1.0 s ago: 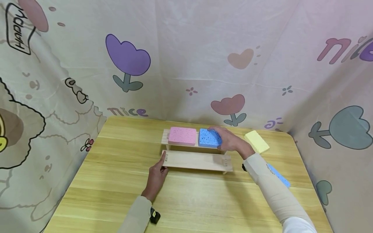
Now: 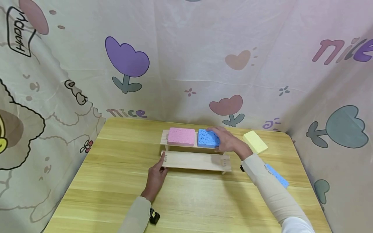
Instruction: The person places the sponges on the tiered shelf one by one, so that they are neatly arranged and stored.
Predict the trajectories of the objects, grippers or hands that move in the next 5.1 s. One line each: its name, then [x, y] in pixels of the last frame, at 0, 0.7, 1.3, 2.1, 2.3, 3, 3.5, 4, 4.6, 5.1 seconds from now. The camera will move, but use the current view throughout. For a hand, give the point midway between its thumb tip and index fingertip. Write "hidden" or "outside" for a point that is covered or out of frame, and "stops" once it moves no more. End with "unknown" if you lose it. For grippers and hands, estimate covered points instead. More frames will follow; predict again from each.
blue sponge: [277, 176] [277, 176] [277, 176] [277, 176] [277, 176] [277, 176] [277, 176] [276, 184] stops
right hand: [207, 141] [213, 130] [233, 133] [256, 150] [260, 153] [268, 170] [267, 176] [268, 179] stops

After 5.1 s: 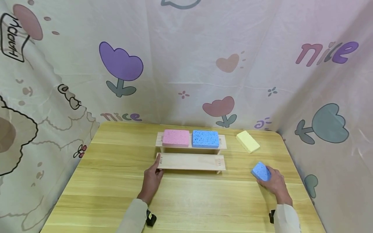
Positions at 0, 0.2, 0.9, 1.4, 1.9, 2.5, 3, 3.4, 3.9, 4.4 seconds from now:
blue sponge: [264, 175] [264, 175] [265, 174] [264, 172] [259, 164] [249, 155] [232, 148] [211, 145] [189, 151] [174, 156]
right hand: [262, 175] [262, 175] [263, 175] [262, 171] [257, 163] [246, 153] [229, 146] [209, 145] [186, 152] [171, 158]

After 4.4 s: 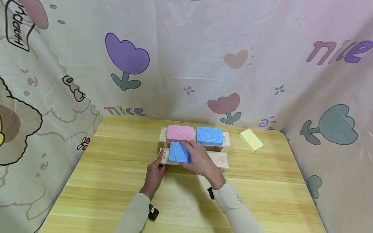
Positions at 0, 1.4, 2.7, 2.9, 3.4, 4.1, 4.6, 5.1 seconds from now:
right hand: [176, 154] [171, 158] [170, 157] [170, 157] [172, 158] [181, 160] [198, 162] [229, 150]

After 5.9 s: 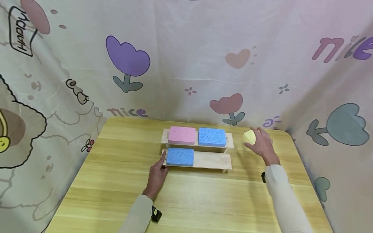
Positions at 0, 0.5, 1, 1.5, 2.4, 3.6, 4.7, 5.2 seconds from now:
yellow sponge: [251, 138] [251, 138] [251, 138] [252, 137] [252, 137] [260, 138] [251, 134] [244, 135]
right hand: [246, 137] [250, 137] [251, 139] [251, 139] [251, 139] [258, 138] [246, 134] [238, 135]

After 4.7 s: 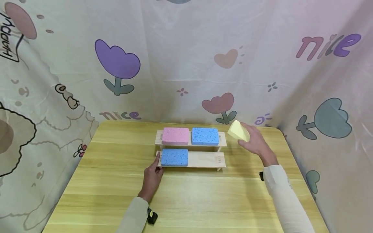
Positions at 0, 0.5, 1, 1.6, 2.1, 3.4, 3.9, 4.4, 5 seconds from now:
yellow sponge: [240, 132] [233, 133] [221, 139] [210, 151] [206, 156] [203, 157] stops
right hand: [238, 132] [231, 134] [219, 141] [206, 153] [201, 158] [197, 159] stops

